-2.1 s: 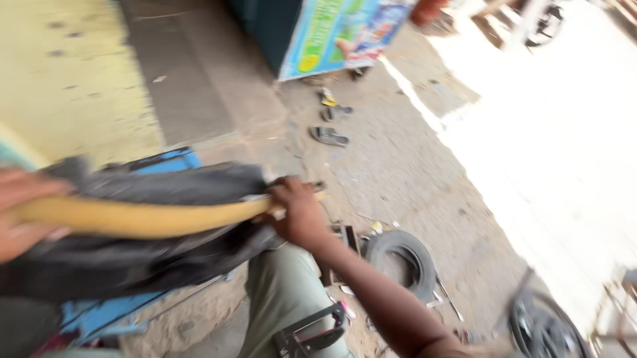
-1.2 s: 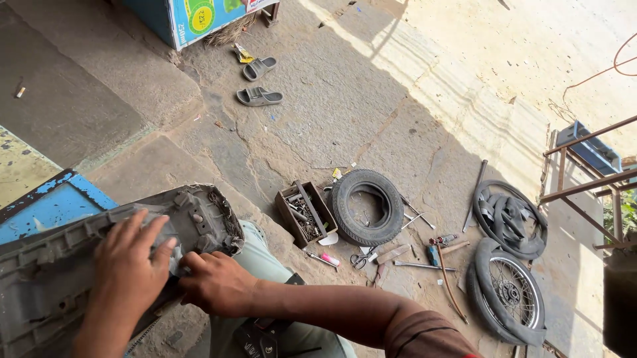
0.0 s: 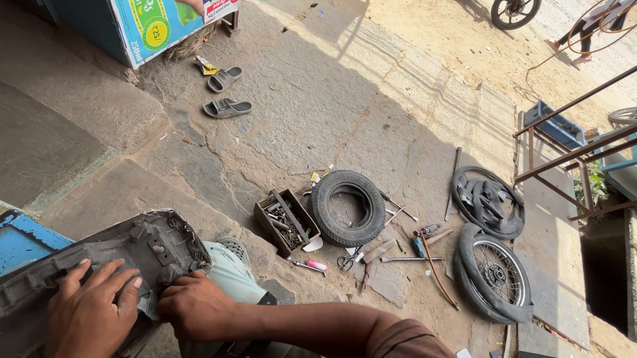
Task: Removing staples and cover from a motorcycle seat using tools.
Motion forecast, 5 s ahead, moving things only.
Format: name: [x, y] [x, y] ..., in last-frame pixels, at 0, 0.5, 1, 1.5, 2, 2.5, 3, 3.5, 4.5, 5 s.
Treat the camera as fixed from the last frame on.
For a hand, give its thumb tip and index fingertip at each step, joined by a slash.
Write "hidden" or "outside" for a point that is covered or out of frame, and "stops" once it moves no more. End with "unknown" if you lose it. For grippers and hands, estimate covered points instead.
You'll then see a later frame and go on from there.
motorcycle seat with gray base and yellow foam: [35, 308] [35, 311] [37, 308] [39, 311] [40, 308] [41, 320] outside outside outside outside
small whitish scrap of cover material: [147, 304] [153, 302] [151, 307] [154, 303] [151, 301] [150, 300] [152, 285] [173, 238] hidden hidden
left hand: [137, 286]/[131, 276] [139, 285]/[133, 278] [135, 287]/[128, 280] [139, 287]/[131, 279] [141, 284]/[133, 274] [140, 284]/[132, 275] [143, 277]/[136, 267] [150, 284]/[144, 279] [152, 280]/[148, 276] [141, 267]/[141, 246]
right hand: [172, 325]/[162, 316] [172, 318]/[174, 310] [171, 320]/[171, 311] [175, 318]/[175, 309] [171, 317]/[170, 306] [169, 317]/[164, 305] [169, 300]/[167, 296] [192, 233]/[194, 239] [209, 272]/[225, 256] [208, 270]/[235, 264]

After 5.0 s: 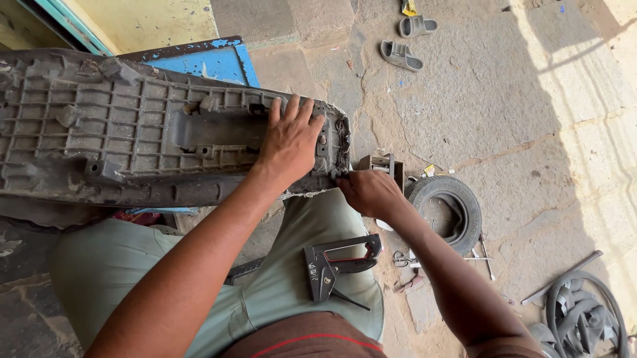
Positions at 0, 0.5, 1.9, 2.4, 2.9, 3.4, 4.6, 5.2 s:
motorcycle seat with gray base and yellow foam: [134, 131] [148, 128] [310, 146] [303, 138] [259, 129] [255, 107] [253, 120] [246, 124]
black seat cover: [50, 211] [79, 200] hidden hidden hidden hidden hidden hidden
black staple gun: [336, 266] [336, 266] [345, 251] [399, 186] [357, 189] [351, 192] [402, 205] [402, 205]
left hand: [300, 139]/[309, 123] [303, 155]/[317, 129] [299, 152]/[319, 128] [329, 193]/[336, 185] [327, 189]/[333, 182] [328, 180]/[330, 172] [293, 169]/[294, 163] [327, 154]/[328, 150]
right hand: [338, 180]/[355, 192] [333, 182]/[352, 196] [342, 294]/[339, 242] [395, 209]/[386, 193] [348, 194]/[352, 197] [336, 197]/[357, 196] [321, 202]/[322, 191] [330, 199]/[325, 184]

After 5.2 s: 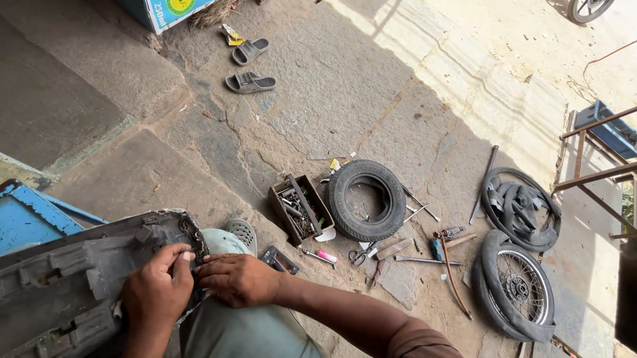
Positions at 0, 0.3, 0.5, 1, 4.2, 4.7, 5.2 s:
motorcycle seat with gray base and yellow foam: [50, 298] outside outside outside [67, 322] [182, 212] [208, 220]
left hand: [185, 252]/[185, 246] [190, 250]/[191, 245] [187, 249]/[190, 243] [187, 255]/[191, 251] [214, 249]/[220, 226] [222, 248]/[233, 230] [235, 260]/[248, 240]
right hand: [213, 296]/[198, 286] [211, 283]/[207, 276] [208, 278]/[205, 273] [209, 293]/[203, 282] [251, 252]/[248, 230] [228, 232]/[237, 239] [242, 242]/[246, 249]

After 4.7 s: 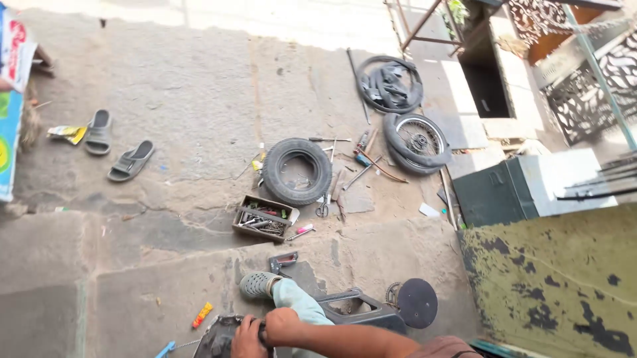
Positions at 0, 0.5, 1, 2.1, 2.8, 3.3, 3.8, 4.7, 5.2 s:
motorcycle seat with gray base and yellow foam: [219, 343] [236, 323] [217, 338] hidden hidden hidden hidden hidden hidden
left hand: [266, 340]/[263, 319] [276, 331]/[273, 307] [259, 342]/[259, 330] [311, 160]/[336, 153] outside/[488, 0] outside outside outside outside
right hand: [267, 334]/[275, 330] [278, 327]/[283, 326] [263, 345]/[269, 341] [339, 171]/[316, 169] [453, 7]/[449, 8] [475, 2]/outside outside outside outside

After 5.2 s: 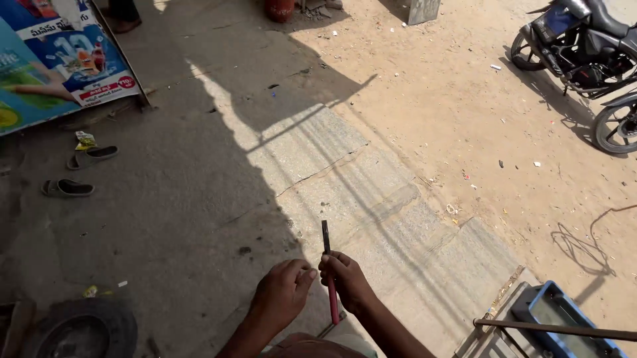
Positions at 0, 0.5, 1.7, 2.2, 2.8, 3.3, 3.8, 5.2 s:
pliers with red handles: [329, 273] [294, 250] [393, 253] [331, 250] outside outside outside outside
red tire pressure gauge: hidden hidden outside [361, 246] outside outside outside hidden
left hand: [318, 272]/[315, 273] [286, 240]/[301, 244] [313, 233]/[327, 239] [276, 244]/[287, 240] [147, 319]/[156, 316] outside outside outside
right hand: [326, 255]/[321, 258] [303, 278]/[299, 254] [557, 345]/outside [307, 303]/[313, 276] outside/[178, 344] outside outside outside

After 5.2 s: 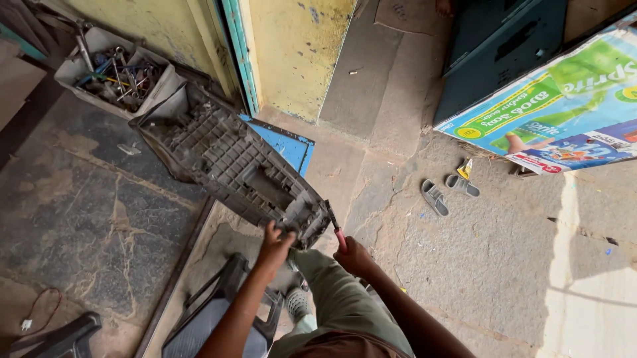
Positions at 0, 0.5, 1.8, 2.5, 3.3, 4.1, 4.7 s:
motorcycle seat with gray base and yellow foam: [234, 164] [236, 171] [273, 157] [289, 160] [308, 215] [337, 208] [332, 207]
black seat cover: [164, 139] [177, 111] [178, 153] [192, 134] [228, 165] [229, 181] [70, 173]
pliers with red handles: [336, 227] [354, 211] [397, 186] [400, 188] [398, 228] [408, 226] [402, 217]
left hand: [291, 232]/[269, 220] [178, 156]/[154, 176] [171, 150]/[174, 154] [231, 130]/[240, 133] [263, 198]/[267, 194] [189, 158]/[191, 148] [108, 152]/[133, 151]
right hand: [335, 253]/[342, 247] [342, 220]/[343, 230] [377, 198]/[382, 200] [385, 202]/[391, 202] [387, 237]/[395, 232] [389, 243]/[394, 241] [384, 238]/[388, 236]

